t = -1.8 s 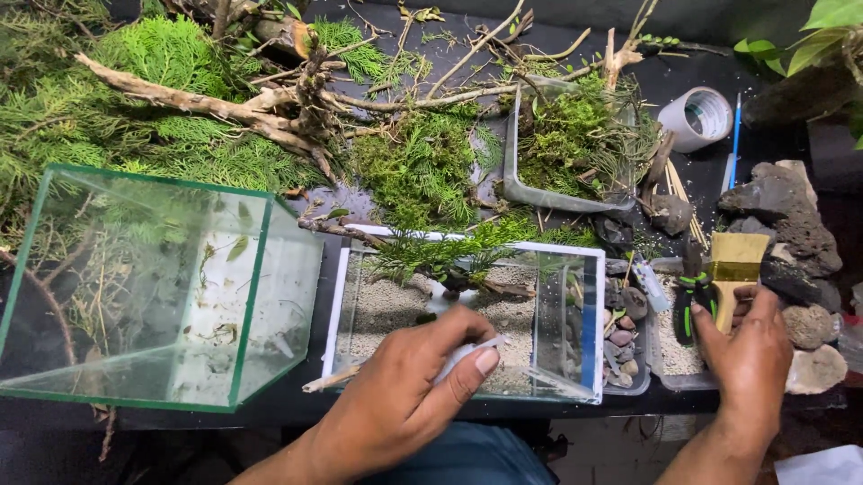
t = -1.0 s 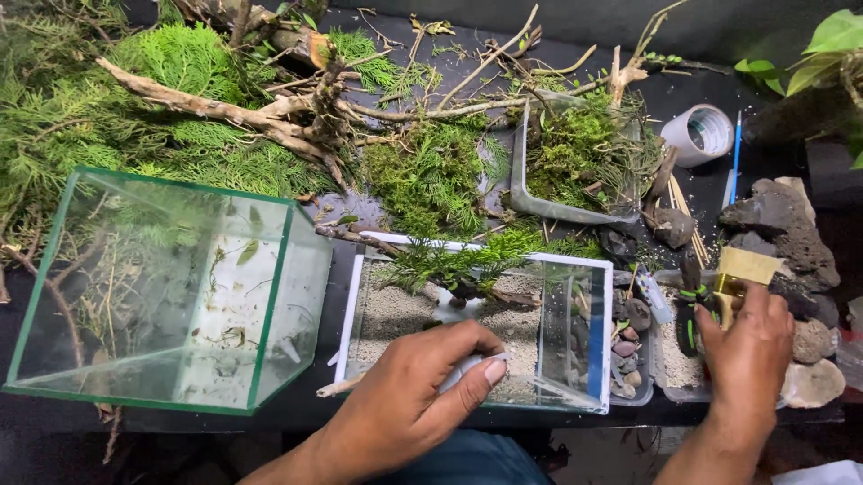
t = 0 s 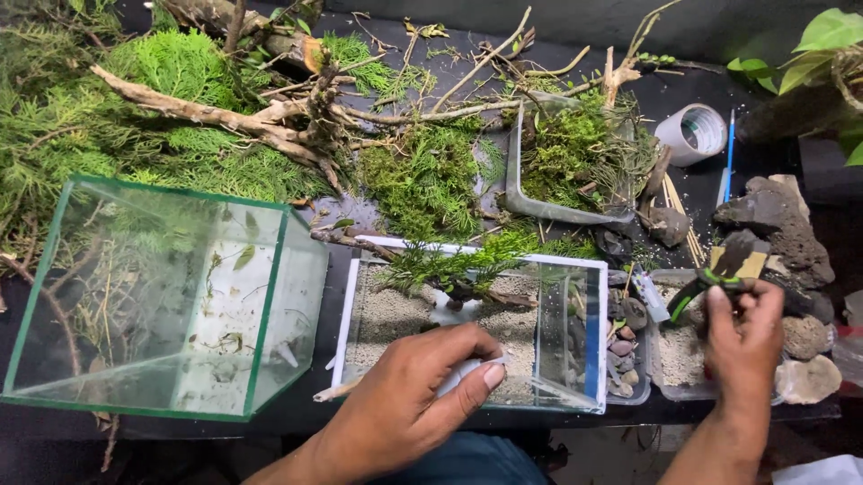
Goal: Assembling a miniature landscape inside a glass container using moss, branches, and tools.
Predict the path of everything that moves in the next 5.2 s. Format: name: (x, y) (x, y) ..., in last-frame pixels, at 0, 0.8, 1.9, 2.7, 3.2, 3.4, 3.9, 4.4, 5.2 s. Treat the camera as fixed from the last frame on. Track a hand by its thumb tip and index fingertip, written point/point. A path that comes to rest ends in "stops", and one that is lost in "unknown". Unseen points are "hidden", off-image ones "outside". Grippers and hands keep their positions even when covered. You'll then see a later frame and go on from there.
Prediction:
black and green pliers: (717, 276) (779, 307) (657, 362) (656, 367) (691, 389) (690, 383) (750, 359) (702, 390) (726, 407)
translucent white bottle with thin nozzle: (469, 368) (526, 358) (570, 345) (623, 335) (720, 359) (713, 341) (731, 320) (712, 354) (643, 359)
left hand: (498, 373)/(494, 369) (561, 364)/(550, 351) (607, 354)/(589, 337) (636, 354)/(628, 321) (692, 353)/(697, 349) (681, 330)/(683, 332) (721, 348)/(741, 313) (722, 384)/(723, 354) (702, 380)/(650, 370)
right hand: (718, 292)/(741, 286) (805, 316)/(772, 303) (646, 388)/(626, 347) (651, 399)/(626, 361) (662, 411)/(664, 404) (666, 414)/(658, 399) (706, 400)/(701, 373) (672, 426)/(669, 405) (729, 433)/(685, 413)

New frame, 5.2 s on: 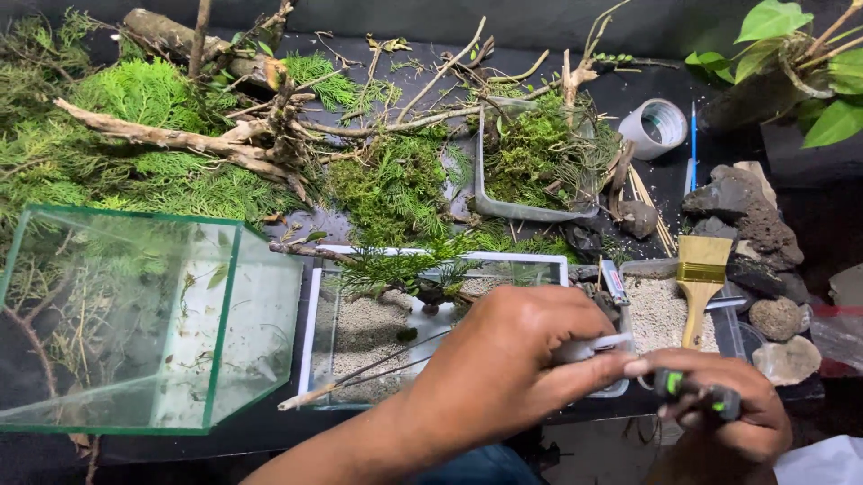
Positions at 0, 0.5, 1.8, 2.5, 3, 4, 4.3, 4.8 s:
black and green pliers: (690, 392) (628, 353) (597, 352) (595, 352) (598, 351) (613, 337) (633, 335) (635, 361)
translucent white bottle with thin nozzle: (583, 349) (545, 336) (538, 318) (536, 318) (542, 317) (567, 315) (570, 314) (587, 335)
left hand: (634, 364)/(593, 359) (557, 353)/(546, 327) (537, 338)/(526, 342) (533, 337)/(518, 343) (546, 332)/(525, 342) (571, 334)/(543, 349) (570, 331)/(545, 348) (584, 352)/(558, 357)
right hand: (693, 418)/(654, 402) (616, 381)/(603, 345) (588, 381)/(574, 349) (614, 392)/(584, 352) (611, 375)/(595, 355) (638, 359)/(629, 349) (665, 359)/(660, 347) (651, 391)/(619, 366)

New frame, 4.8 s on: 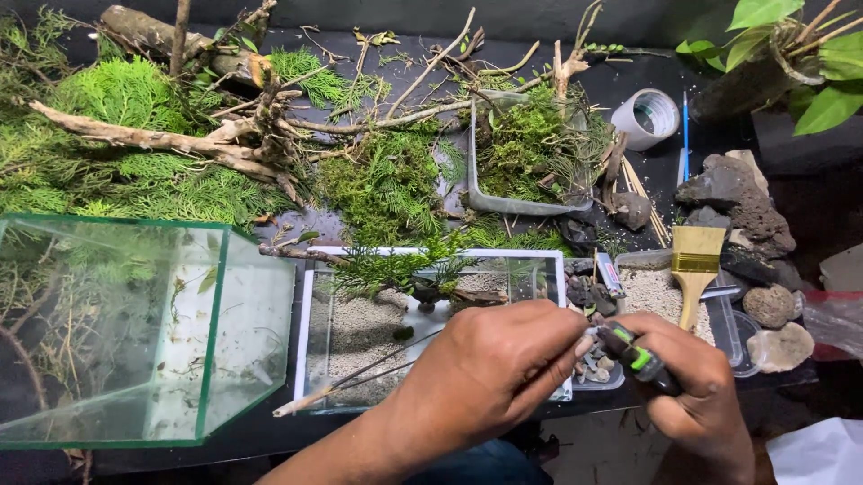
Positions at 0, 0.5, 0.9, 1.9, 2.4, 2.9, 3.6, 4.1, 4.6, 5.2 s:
black and green pliers: (634, 354) (628, 347) (629, 331) (623, 353) (619, 319) (625, 331) (613, 340) (616, 353) (609, 314) (626, 353)
translucent white bottle with thin nozzle: (588, 331) (586, 326) (575, 315) (572, 326) (557, 308) (574, 315) (573, 320) (577, 326) (551, 306) (584, 332)
left hand: (585, 349)/(559, 355) (583, 341)/(588, 328) (573, 332)/(557, 337) (573, 343)/(547, 355) (559, 318)/(518, 346) (573, 337)/(545, 345) (575, 335)/(546, 347) (578, 341)/(544, 354) (557, 316)/(528, 339) (587, 348)/(555, 360)
right hand: (650, 384)/(619, 360) (630, 353)/(624, 350) (646, 355)/(618, 322) (641, 385)/(599, 338) (646, 331)/(648, 331) (674, 373)/(646, 338) (627, 363)/(610, 346) (604, 372)/(586, 340) (645, 336)/(639, 328) (628, 378)/(601, 353)

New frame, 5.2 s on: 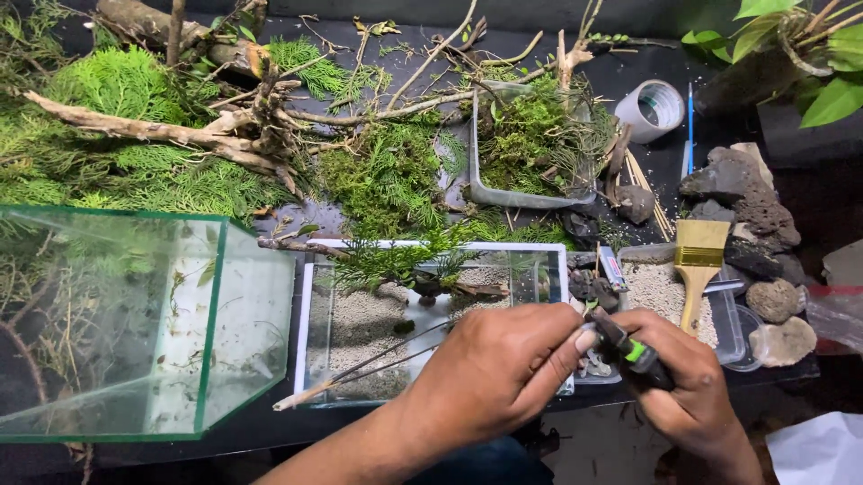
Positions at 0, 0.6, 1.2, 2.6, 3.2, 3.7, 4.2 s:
black and green pliers: (627, 348) (615, 339) (614, 351) (608, 325) (610, 334) (606, 332) (610, 327)
translucent white bottle with thin nozzle: (587, 327) (573, 314) hidden (555, 312) (552, 310) stops
left hand: (589, 343)/(556, 355) (573, 331)/(547, 341) (577, 342)/(575, 381) (557, 325)/(527, 345) (555, 321)/(527, 338) stops
right hand: (629, 372)/(602, 347) (634, 377)/(609, 343) (598, 371)/(586, 374) (633, 349)/(608, 321) (645, 367)/(599, 319) (640, 358)/(609, 324) (640, 349)/(611, 324)

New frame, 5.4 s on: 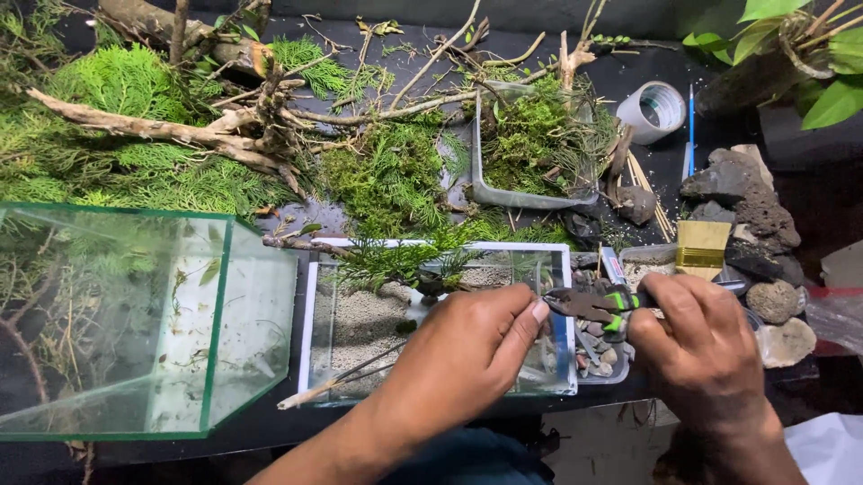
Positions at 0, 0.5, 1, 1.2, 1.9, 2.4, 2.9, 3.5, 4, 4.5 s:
black and green pliers: (607, 309) (624, 345) (628, 369) (624, 354) (668, 248) (660, 247) (654, 250) (651, 240) stops
translucent white bottle with thin nozzle: (538, 303) (575, 324) (587, 366) (575, 348) hidden hidden hidden hidden hidden hidden
left hand: (545, 311)/(513, 337) (575, 342)/(584, 308) (580, 386)/(616, 350) (576, 369)/(597, 328) outside/(273, 431) (258, 476)/(249, 468) (230, 411)/(208, 409) (232, 404)/(166, 409) (218, 396)/(185, 390) (232, 409)/(137, 434)
right hand: (648, 307)/(647, 322) (645, 371)/(602, 340) (624, 378)/(639, 384) (656, 376)/(607, 354) (665, 275)/(675, 260) (663, 263)/(668, 251) (662, 261)/(673, 245) (629, 278)/(630, 267) (636, 278)/(644, 271) (582, 339)/(596, 322)

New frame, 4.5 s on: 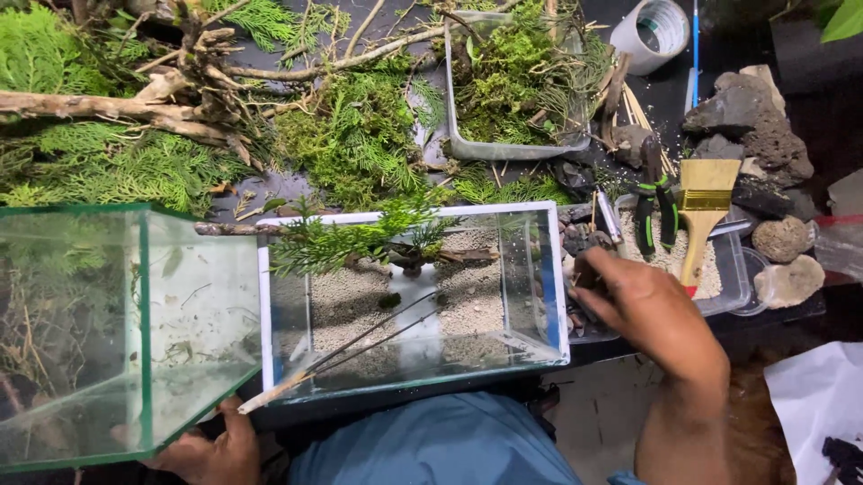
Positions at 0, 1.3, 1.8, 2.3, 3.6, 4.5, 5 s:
translucent white bottle with thin nozzle: hidden hidden hidden hidden (502, 350) (126, 300) (167, 276)
small glue bottle with printed label: (610, 218) (605, 206) (622, 210) (678, 290) (567, 388) (616, 110) (235, 109)
left hand: (223, 398)/(121, 435) (240, 446)/outside unknown
right hand: (578, 297)/(593, 279) (608, 216)/(631, 208) (617, 216)/(633, 217) (694, 304)/(668, 266) (590, 378)/(550, 350) (624, 140)/(641, 52) (263, 107)/(218, 115)

